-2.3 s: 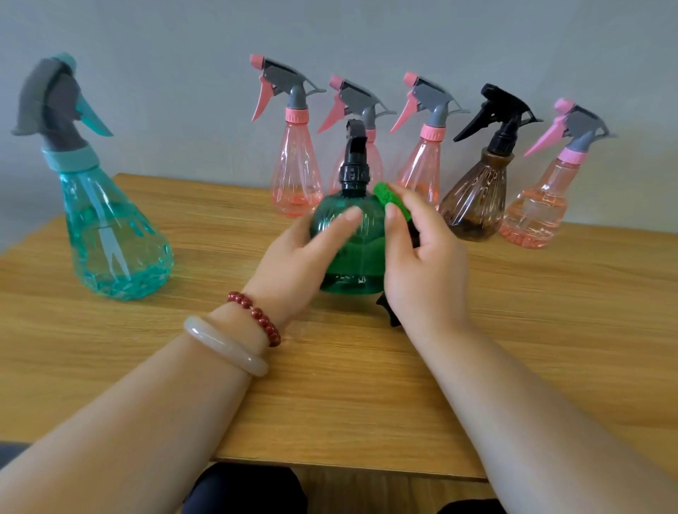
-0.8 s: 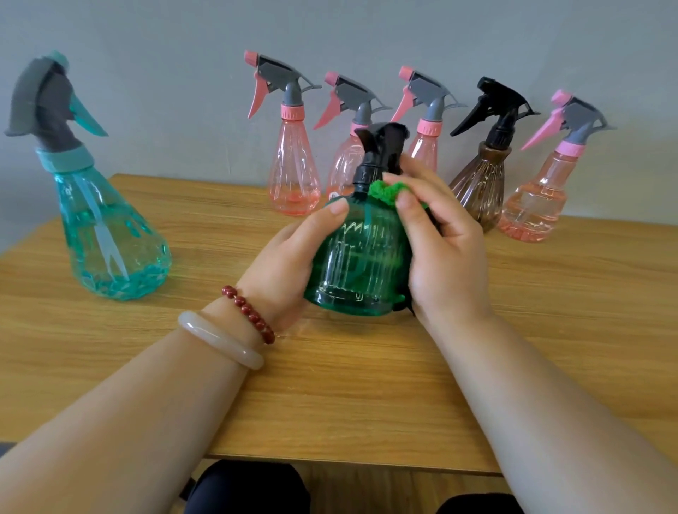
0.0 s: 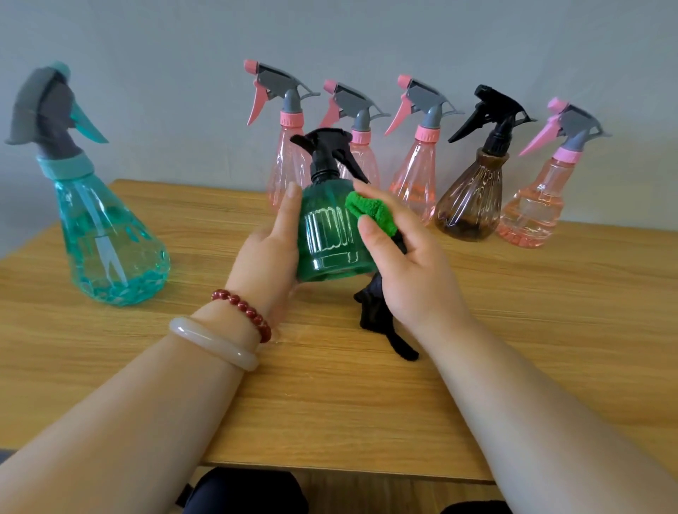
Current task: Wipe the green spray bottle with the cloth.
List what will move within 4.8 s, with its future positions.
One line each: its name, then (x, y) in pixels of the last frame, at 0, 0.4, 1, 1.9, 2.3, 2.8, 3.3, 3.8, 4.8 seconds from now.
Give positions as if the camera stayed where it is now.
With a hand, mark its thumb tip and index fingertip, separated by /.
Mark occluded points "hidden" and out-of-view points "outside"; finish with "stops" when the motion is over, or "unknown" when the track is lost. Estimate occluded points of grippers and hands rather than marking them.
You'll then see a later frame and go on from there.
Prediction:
dark green spray bottle with black trigger: (333, 225) (328, 220) (328, 223) (356, 255) (341, 234) (312, 216) (347, 219) (353, 238) (335, 216)
green cloth with black trim: (375, 219) (354, 222) (349, 241) (392, 212) (367, 215) (337, 236) (399, 218) (396, 262) (348, 208)
left hand: (309, 175)/(319, 197) (319, 212)/(326, 198) (330, 200)/(349, 208) (368, 240)/(369, 221) (341, 205)/(366, 220) (285, 175)/(347, 185) (389, 269)/(328, 151) (383, 287)/(369, 187) (383, 261)/(344, 172)
right hand: (357, 223)/(348, 187) (344, 224)/(333, 184) (348, 231)/(328, 212) (389, 203)/(380, 181) (370, 219)/(356, 186) (337, 242)/(323, 208) (401, 194)/(383, 180) (407, 192)/(381, 191) (372, 221)/(352, 191)

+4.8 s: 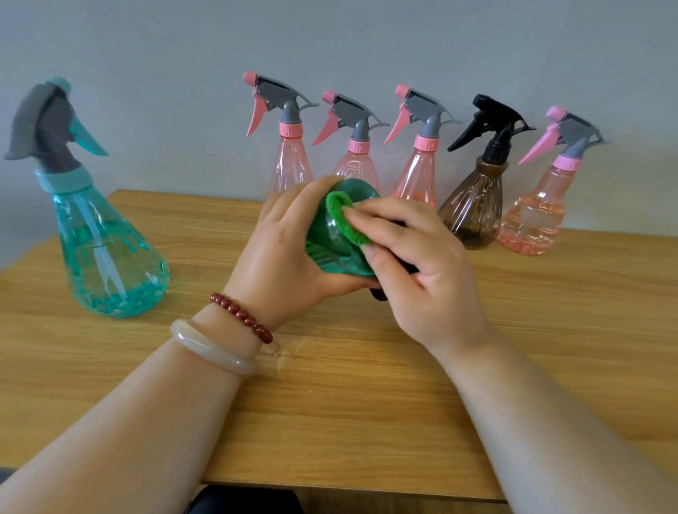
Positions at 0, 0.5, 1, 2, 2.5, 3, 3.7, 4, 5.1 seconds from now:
dark green spray bottle with black trigger: (334, 228) (337, 224) (322, 223) (336, 235) (343, 250) (346, 264) (322, 264) (324, 211) (345, 229)
green cloth with black trim: (347, 220) (378, 206) (354, 198) (369, 204) (366, 238) (389, 226) (372, 278) (404, 269) (412, 275)
left hand: (383, 274)/(343, 183) (371, 231)/(344, 165) (303, 186)/(319, 171) (403, 311)/(359, 175) (404, 310)/(369, 192) (400, 332)/(359, 203) (400, 358)/(363, 216) (416, 288)/(360, 152) (424, 311)/(361, 169)
right hand: (371, 233)/(351, 203) (379, 218)/(367, 182) (370, 219)/(359, 178) (381, 228)/(361, 181) (386, 265)/(374, 210) (401, 248)/(388, 195) (382, 287)/(358, 240) (412, 269)/(392, 217) (425, 264)/(408, 215)

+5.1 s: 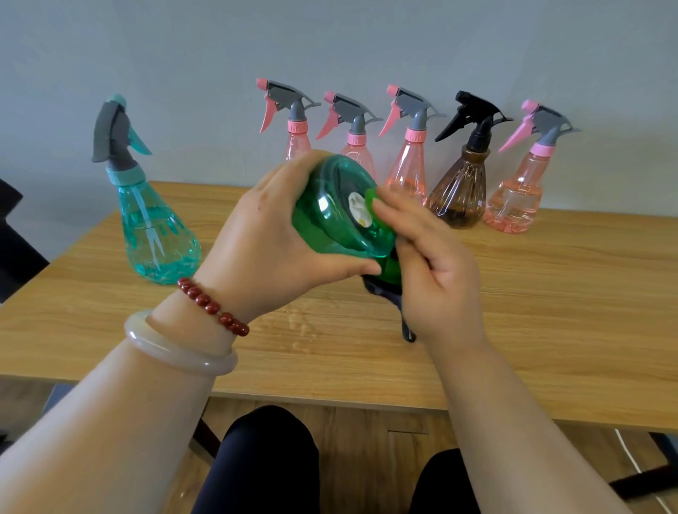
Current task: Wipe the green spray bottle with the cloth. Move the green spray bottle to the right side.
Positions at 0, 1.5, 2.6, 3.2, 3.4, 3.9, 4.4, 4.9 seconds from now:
dark green spray bottle with black trigger: (332, 210) (341, 236) (349, 241) (349, 233) (360, 219) (348, 217) (295, 226) (286, 229)
green cloth with black trim: (385, 244) (375, 222) (403, 249) (399, 235) (421, 243) (396, 275) (385, 251) (353, 271)
left hand: (384, 265)/(345, 165) (388, 291)/(358, 191) (380, 300)/(362, 190) (378, 293)/(357, 182) (355, 263)/(309, 164) (370, 184)/(340, 182) (332, 230)/(280, 188) (303, 232)/(267, 187)
right hand: (396, 236)/(380, 199) (388, 238)/(375, 199) (424, 228)/(400, 192) (343, 254)/(364, 197) (373, 237)/(393, 194) (345, 262)/(379, 213) (339, 257)/(368, 205) (335, 276)/(332, 240)

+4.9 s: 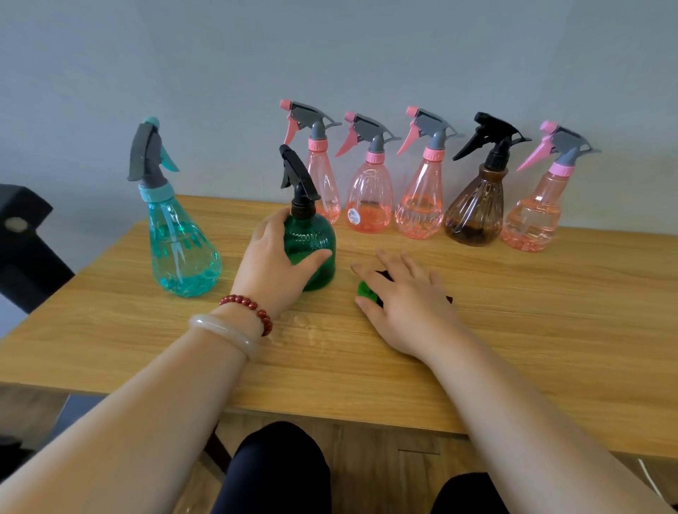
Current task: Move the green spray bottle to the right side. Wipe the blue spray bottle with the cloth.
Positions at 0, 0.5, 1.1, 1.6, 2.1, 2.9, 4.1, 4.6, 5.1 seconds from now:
dark green spray bottle with black trigger: (308, 246) (291, 228) (282, 207) (275, 194) (272, 187) stops
green cloth with black trim: (373, 288) (339, 262) stops
left hand: (325, 249)/(289, 204) (312, 233)/(267, 191) (296, 215)/(254, 172) (289, 199)/(255, 165) (289, 198)/(246, 163) (324, 122)/(328, 80) (317, 107)/(330, 98) (316, 111)/(325, 90) (313, 192)/(323, 165)
right hand: (355, 293)/(352, 257) (332, 266)/(322, 239) (327, 262)/(327, 244) (328, 263)/(327, 244) (328, 261)/(327, 244) (328, 258)/(326, 239) (329, 258)/(326, 243) (330, 257)/(326, 242) (336, 263)/(327, 237)

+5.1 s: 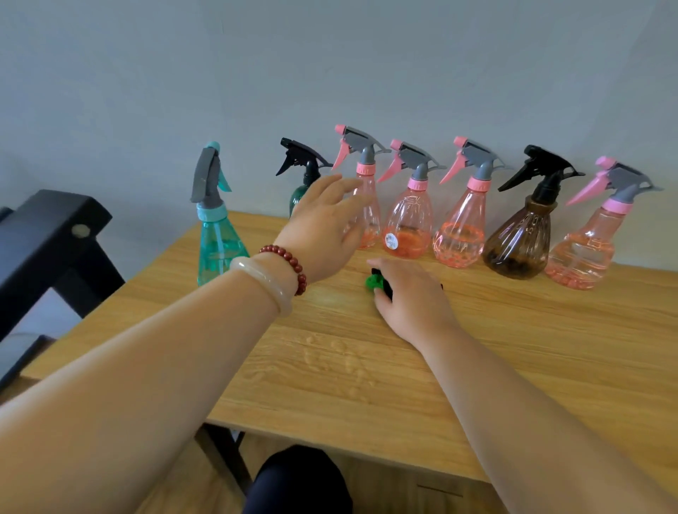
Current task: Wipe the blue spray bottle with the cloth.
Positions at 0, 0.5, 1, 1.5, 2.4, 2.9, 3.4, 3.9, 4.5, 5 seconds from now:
green cloth with black trim: (378, 282) (339, 293) (334, 296) (378, 283) (482, 208) (436, 168) (413, 177) (466, 176) (445, 224) (441, 233)
blue spray bottle with grey head: (219, 252) (219, 252) (225, 254) (312, 255) (394, 274) (396, 279) stops
left hand: (360, 217)/(371, 191) (278, 278)/(278, 244) (250, 270)/(197, 216) (327, 270)/(291, 208) (399, 196)/(406, 182) (402, 202)/(407, 182) (401, 202)/(405, 184) (400, 201)/(401, 183) (429, 185)/(434, 168) (427, 186)/(434, 167)
right hand: (375, 287)/(367, 260) (335, 294)/(332, 273) (333, 298)/(328, 270) (387, 286)/(378, 266) (482, 213)/(491, 188) (441, 152)/(429, 152) (419, 168)/(408, 169) (477, 158)/(464, 150) (452, 205)/(443, 188) (442, 224)/(441, 208)

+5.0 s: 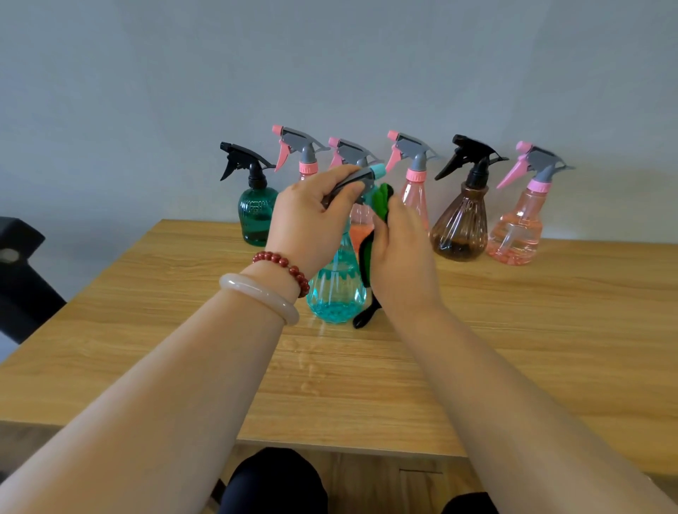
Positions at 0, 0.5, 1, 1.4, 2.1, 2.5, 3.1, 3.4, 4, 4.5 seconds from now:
green cloth with black trim: (375, 225) (372, 220) (371, 220) (368, 227) (369, 231) (369, 231) (369, 170) (377, 210) (366, 232) (397, 202)
right hand: (374, 216)/(373, 201) (367, 221)/(360, 180) (370, 205)/(372, 195) (374, 213)/(376, 210) (372, 207)/(376, 210) (373, 210)/(367, 192) (369, 170)/(371, 135) (383, 206)/(386, 166) (382, 243)/(372, 200) (416, 195)/(412, 177)

